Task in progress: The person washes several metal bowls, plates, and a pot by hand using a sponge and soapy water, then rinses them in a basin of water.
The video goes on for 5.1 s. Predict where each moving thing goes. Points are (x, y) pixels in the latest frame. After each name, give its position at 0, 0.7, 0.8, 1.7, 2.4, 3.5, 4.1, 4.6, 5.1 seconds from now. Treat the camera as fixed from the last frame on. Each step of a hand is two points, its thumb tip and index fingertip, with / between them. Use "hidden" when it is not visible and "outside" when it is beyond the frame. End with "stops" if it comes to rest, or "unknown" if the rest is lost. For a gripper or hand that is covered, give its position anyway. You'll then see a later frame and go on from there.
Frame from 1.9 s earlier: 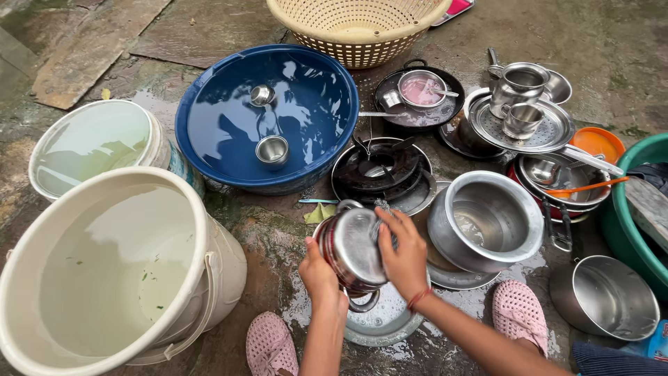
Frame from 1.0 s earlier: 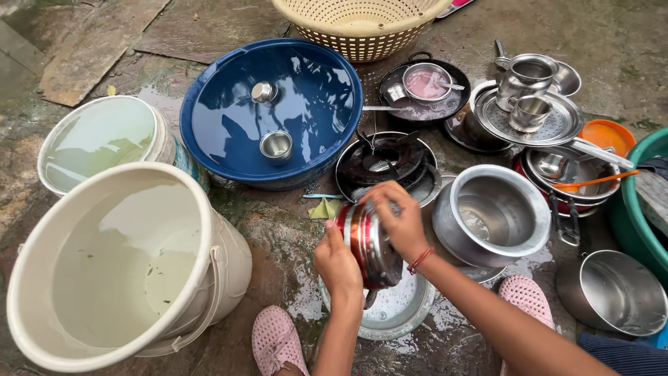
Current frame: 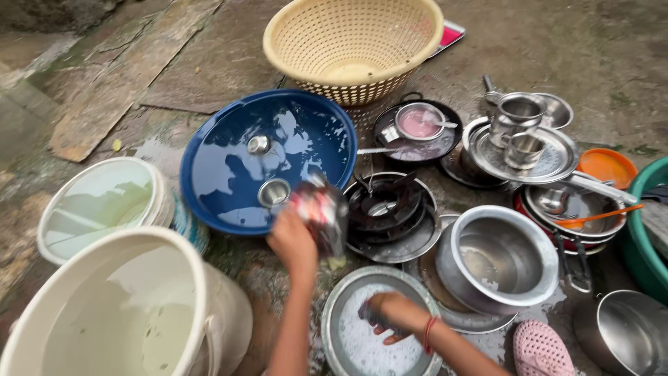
small steel pot with red band and two handles: (318, 217) (306, 163) (307, 165) (311, 176) stops
steel wool scrubber: (373, 312) (384, 336) (384, 336) (384, 336) (384, 336) (383, 303) hidden hidden hidden
small steel cup with handle: (552, 200) hidden hidden (574, 197) (571, 182) (356, 298) (373, 329) (381, 336) (378, 317)
left hand: (290, 207)/(300, 212) (303, 175)/(295, 167) (304, 173)/(291, 166) (343, 238)/(337, 225) (386, 258)/(394, 252) (356, 283)/(359, 291) (375, 287)/(383, 297) (381, 284)/(387, 295) (367, 287)/(372, 276)
right hand: (366, 309)/(361, 311) (502, 204)/(500, 204) (553, 185)/(554, 196) (554, 212)/(563, 210) (582, 169)/(554, 180) (369, 307)/(375, 305) (383, 356)/(383, 338) (389, 324)/(397, 311) (391, 282)/(396, 287)

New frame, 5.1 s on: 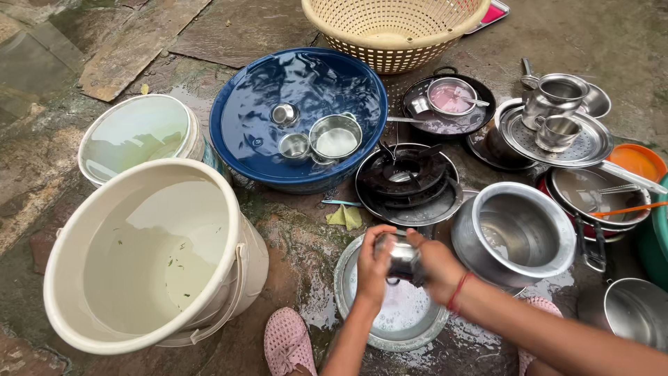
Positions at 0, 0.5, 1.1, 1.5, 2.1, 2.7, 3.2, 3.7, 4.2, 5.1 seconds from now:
steel wool scrubber: hidden hidden hidden (414, 255) (407, 276) (406, 263) hidden hidden hidden (397, 299)
small steel cup with handle: (401, 258) (405, 277) (403, 256) (377, 263) (379, 272) (390, 280) (403, 271) (411, 261) (419, 284) (363, 208)
left hand: (388, 237)/(392, 230) (402, 245)/(406, 269) (381, 231)/(391, 244) (362, 244)/(371, 251) (382, 268)/(363, 259) (377, 261)/(376, 269) (383, 242)/(385, 264) (391, 247)/(396, 266) (412, 259)/(411, 270) (337, 198)/(352, 207)
right hand: (408, 241)/(412, 247) (419, 300)/(417, 280) (412, 229)/(407, 247) (403, 251)/(417, 252) (400, 260)/(396, 258) (395, 258)/(392, 253) (401, 245)/(393, 242) (413, 263)/(393, 263) (422, 255)/(403, 267) (401, 264)/(406, 261)

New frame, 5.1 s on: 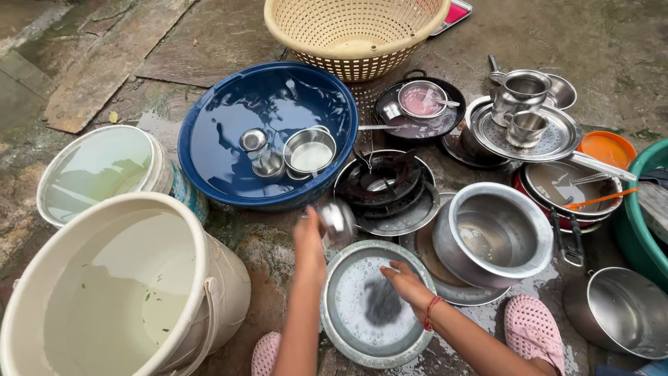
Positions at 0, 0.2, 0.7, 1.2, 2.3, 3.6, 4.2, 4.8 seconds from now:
steel wool scrubber: (382, 301) (382, 301) (382, 301) (382, 301) (382, 301) hidden hidden (383, 268)
small steel cup with handle: (335, 220) (285, 151) (230, 109) stops
small steel bowl: hidden hidden hidden (576, 187) (540, 167) (388, 275) (387, 277) (349, 270)
left hand: (311, 212)/(327, 219) (287, 161)/(283, 157) (341, 224)/(339, 214) (353, 242)/(353, 233) (392, 244)/(402, 239) (351, 242)/(362, 264) (361, 246)/(369, 276) (317, 257)/(333, 258)
right hand: (383, 271)/(388, 267) (378, 274)/(380, 269) (525, 157)/(503, 164) (557, 199)/(553, 190) (561, 159)/(532, 161) (400, 246)/(397, 250) (392, 254)/(394, 261) (385, 261)/(388, 254)

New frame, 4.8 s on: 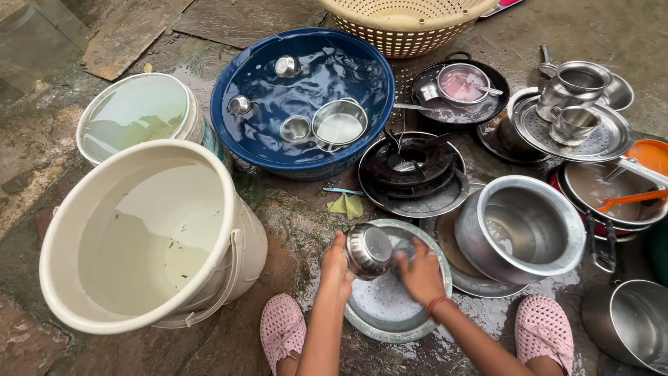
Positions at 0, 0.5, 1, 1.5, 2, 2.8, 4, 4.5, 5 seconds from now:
steel wool scrubber: (403, 254) (390, 241) (400, 237) (393, 239) (406, 246) (423, 256) hidden hidden hidden
small steel bowl: (368, 251) (378, 268) (399, 266) (381, 256) (414, 239) (384, 263) (393, 259) (393, 263) (387, 269)
left hand: (338, 232)/(354, 236) (352, 246)/(366, 245) (371, 243)/(387, 246) (364, 242)/(378, 243) (376, 219)/(391, 230) (360, 234)/(379, 244) (380, 243)/(388, 248) (371, 240)/(383, 254) (378, 241)/(395, 257)
right hand: (406, 247)/(409, 241) (388, 250)/(383, 230) (405, 231)/(395, 232) (382, 248)/(379, 233) (400, 261)/(401, 255) (422, 236)/(410, 239) (393, 283)/(390, 266) (376, 287)/(376, 257) (396, 304)/(389, 291)

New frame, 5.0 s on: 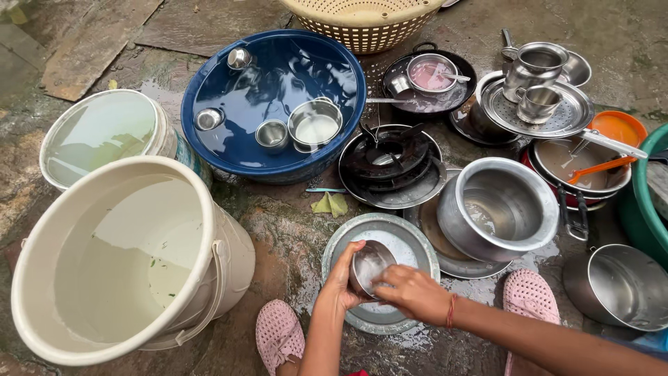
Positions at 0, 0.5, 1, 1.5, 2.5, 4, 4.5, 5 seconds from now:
steel wool scrubber: hidden (397, 276) (380, 265) (403, 267) (403, 267) (384, 272) (366, 271) (379, 273)
small steel bowl: (372, 267) (367, 261) (301, 124) (314, 128) stops
orange plastic tea strainer: (597, 168) (597, 168) (597, 168) (571, 176) (642, 145) (352, 278) (375, 293) (378, 296)
left hand: (360, 241)/(378, 255) (343, 229)/(351, 242) (294, 131)/(292, 125) (334, 145)/(327, 131) (356, 202)/(354, 189) (348, 251)/(344, 250) (358, 246)/(380, 252) (364, 250)/(376, 252)
right hand: (383, 301)/(375, 289) (394, 249)/(390, 251) (374, 266)/(378, 250) (560, 155)/(557, 159) (642, 185)/(638, 191) (386, 279)/(374, 259) (383, 286)/(365, 271) (385, 274)/(375, 264)

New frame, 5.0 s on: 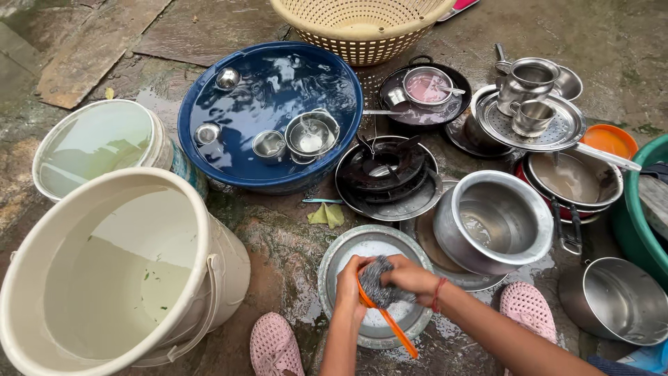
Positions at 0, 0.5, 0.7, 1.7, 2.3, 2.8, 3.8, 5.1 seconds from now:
steel wool scrubber: (377, 281) (381, 270) (382, 270) (385, 265) (398, 253) (398, 269) (398, 297) (398, 297)
orange plastic tea strainer: (376, 305) (354, 290) (358, 283) (369, 269) (359, 257) (364, 256) (287, 125) (287, 125)
large aluminium pot with wide rim: (493, 221) (493, 221) (493, 221) (493, 221) (493, 221) (493, 221) (493, 221) (518, 190)
left hand: (361, 258)/(373, 260) (334, 257)/(341, 262) (337, 257)/(345, 265) (359, 252)/(369, 258) (337, 249)/(351, 249) (341, 244)/(355, 243) (333, 206)/(327, 185) (394, 266)/(397, 252)
right hand: (382, 282)/(372, 272) (386, 281)/(384, 255) (381, 298)/(365, 278) (364, 235)/(361, 243) (392, 246)/(391, 234) (386, 248)/(388, 264) (388, 228)/(387, 227) (541, 190)/(541, 180)

